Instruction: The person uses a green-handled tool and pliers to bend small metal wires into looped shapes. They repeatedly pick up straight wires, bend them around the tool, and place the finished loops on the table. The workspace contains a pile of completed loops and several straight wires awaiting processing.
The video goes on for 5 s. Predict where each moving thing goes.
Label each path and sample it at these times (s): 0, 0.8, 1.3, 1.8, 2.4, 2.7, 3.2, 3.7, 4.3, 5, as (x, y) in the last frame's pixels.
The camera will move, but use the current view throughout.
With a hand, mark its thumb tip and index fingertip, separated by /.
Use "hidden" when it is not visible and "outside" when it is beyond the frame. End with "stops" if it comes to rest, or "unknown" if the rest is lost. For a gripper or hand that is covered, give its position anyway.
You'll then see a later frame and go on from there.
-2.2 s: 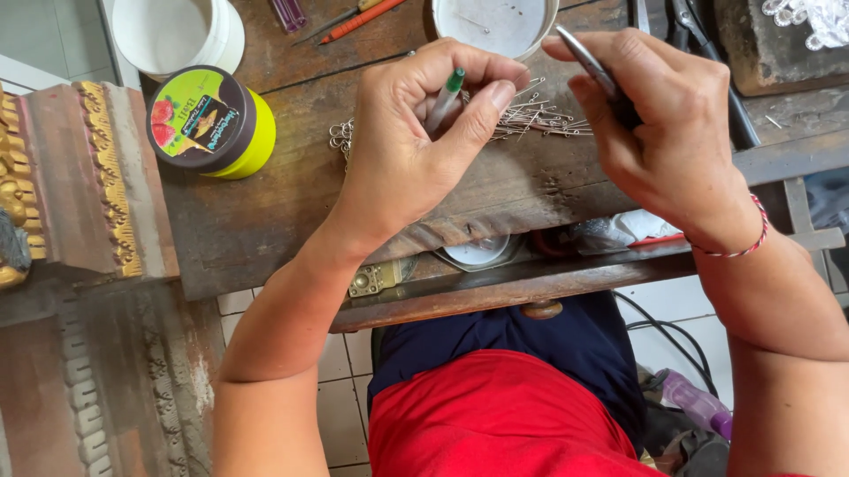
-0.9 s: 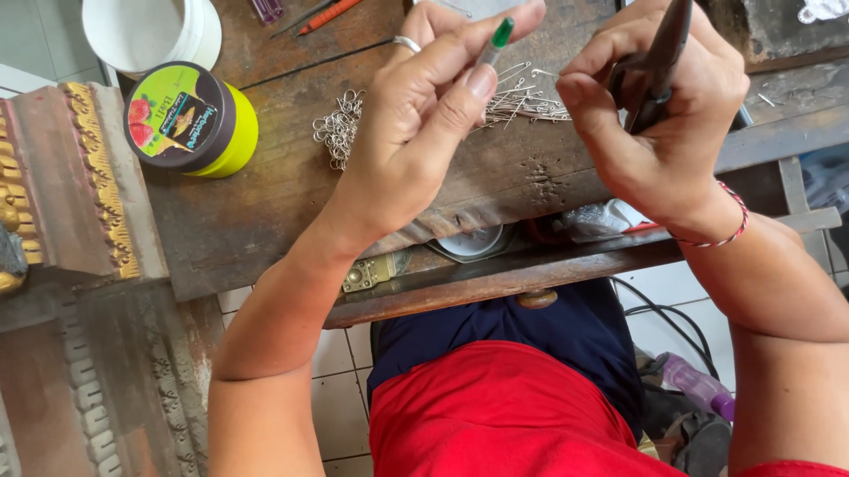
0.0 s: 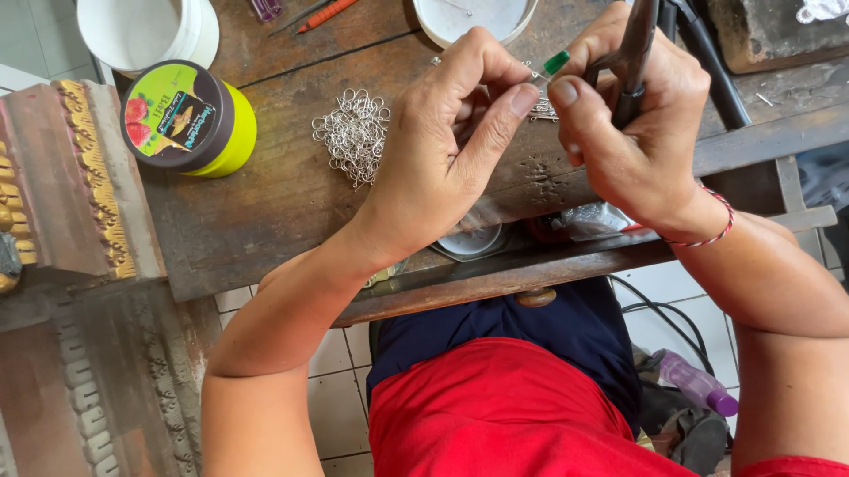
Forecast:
green-tipped clear pen tool: (537, 76) (535, 95) (548, 156) (536, 109) (481, 56) (485, 64) (499, 63) (511, 72) (484, 127) (395, 92)
dark-handled metal pliers: (633, 69) (627, 82) (628, 119) (675, 95) (587, 97) (564, 116) (550, 120) (595, 94) (688, 64) (571, 82)
small looped silver wire: (536, 69) (535, 89) (551, 93) (566, 98) (496, 64) (495, 82) (495, 86) (522, 82) (587, 55) (488, 52)
left hand: (534, 90)/(519, 100) (544, 107)/(520, 126) (542, 158)/(516, 177) (571, 118)/(569, 73) (483, 62)/(483, 48) (480, 78)/(490, 62) (497, 79)/(499, 69) (513, 82)/(514, 74) (554, 106)/(529, 56) (460, 49)/(472, 64)
right hand: (556, 69)/(571, 83) (552, 89)/(559, 98) (558, 156)/(540, 127) (588, 92)/(580, 92) (556, 106)/(542, 97) (536, 135)/(505, 87) (534, 141)/(516, 118) (558, 99)/(542, 87) (593, 47)/(589, 80) (545, 85)/(533, 79)

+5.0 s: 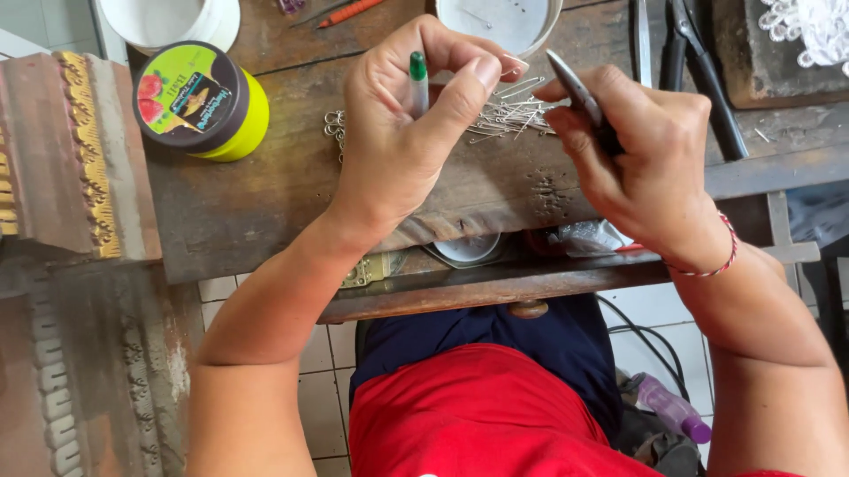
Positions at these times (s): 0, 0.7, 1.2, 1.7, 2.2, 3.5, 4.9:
green-tipped clear pen tool: (419, 95) (417, 87) (427, 94) (426, 95) (429, 97) (417, 91) (446, 110)
dark-handled metal pliers: (585, 103) (562, 113) (565, 123) (571, 119) (571, 122) (558, 121) (619, 101)
small looped silver wire: (515, 66) (514, 74) (519, 98) (526, 93) (528, 94) (504, 79) (539, 100)
left hand: (488, 61)/(496, 76) (498, 70)/(500, 84) (499, 85)/(494, 103) (506, 79)/(513, 93) (503, 79)/(509, 95) (481, 61)/(497, 80) (535, 108)/(519, 123)
right hand: (560, 104)/(549, 97) (551, 112)/(542, 92) (539, 133)/(529, 108) (542, 129)/(525, 110) (541, 134)/(527, 120) (530, 137)/(512, 126) (550, 118)/(553, 92)

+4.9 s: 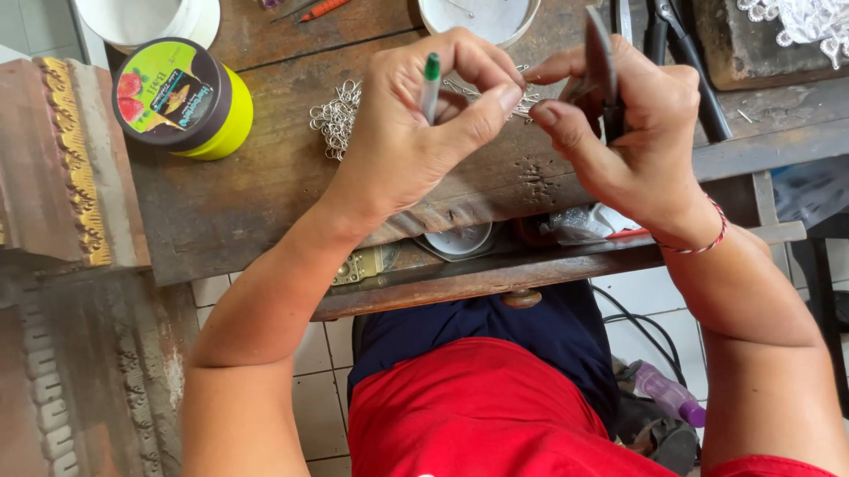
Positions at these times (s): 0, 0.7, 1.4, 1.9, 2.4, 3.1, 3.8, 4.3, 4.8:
green-tipped clear pen tool: (430, 95) (404, 89) (443, 103) (442, 102) (452, 109) (383, 78) (378, 79) (423, 89) (442, 92)
dark-handled metal pliers: (604, 82) (543, 90) (628, 104) (628, 98) (618, 99) (541, 118) (541, 121) (623, 92) (629, 108)
small looped silver wire: (523, 82) (499, 62) (536, 102) (529, 109) (521, 103) (494, 69) (471, 90) (517, 103) (533, 107)
left hand: (518, 90)/(503, 106) (493, 68)/(486, 95) (527, 106)/(513, 127) (525, 99)/(508, 120) (517, 103)/(500, 120) (468, 47)/(464, 86) (457, 59)/(464, 86) (511, 88)/(501, 110) (525, 91)/(519, 111)
right hand: (535, 102)/(538, 76) (534, 84)/(530, 64) (547, 99)/(556, 92) (542, 92)/(556, 82) (537, 102)/(546, 86) (513, 146)/(491, 138) (522, 156)/(502, 165) (526, 104)/(556, 79) (534, 105)/(549, 105)

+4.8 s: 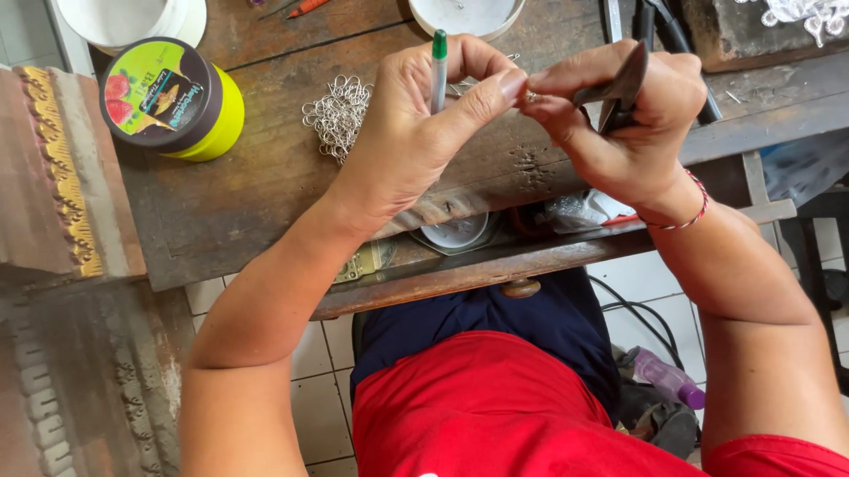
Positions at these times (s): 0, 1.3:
green-tipped clear pen tool: (438, 80) (401, 80)
dark-handled metal pliers: (624, 90) (539, 75)
small looped silver wire: (528, 93) (488, 38)
left hand: (521, 75)/(515, 97) (486, 48)/(471, 69)
right hand: (529, 92)/(544, 91) (525, 72)/(515, 41)

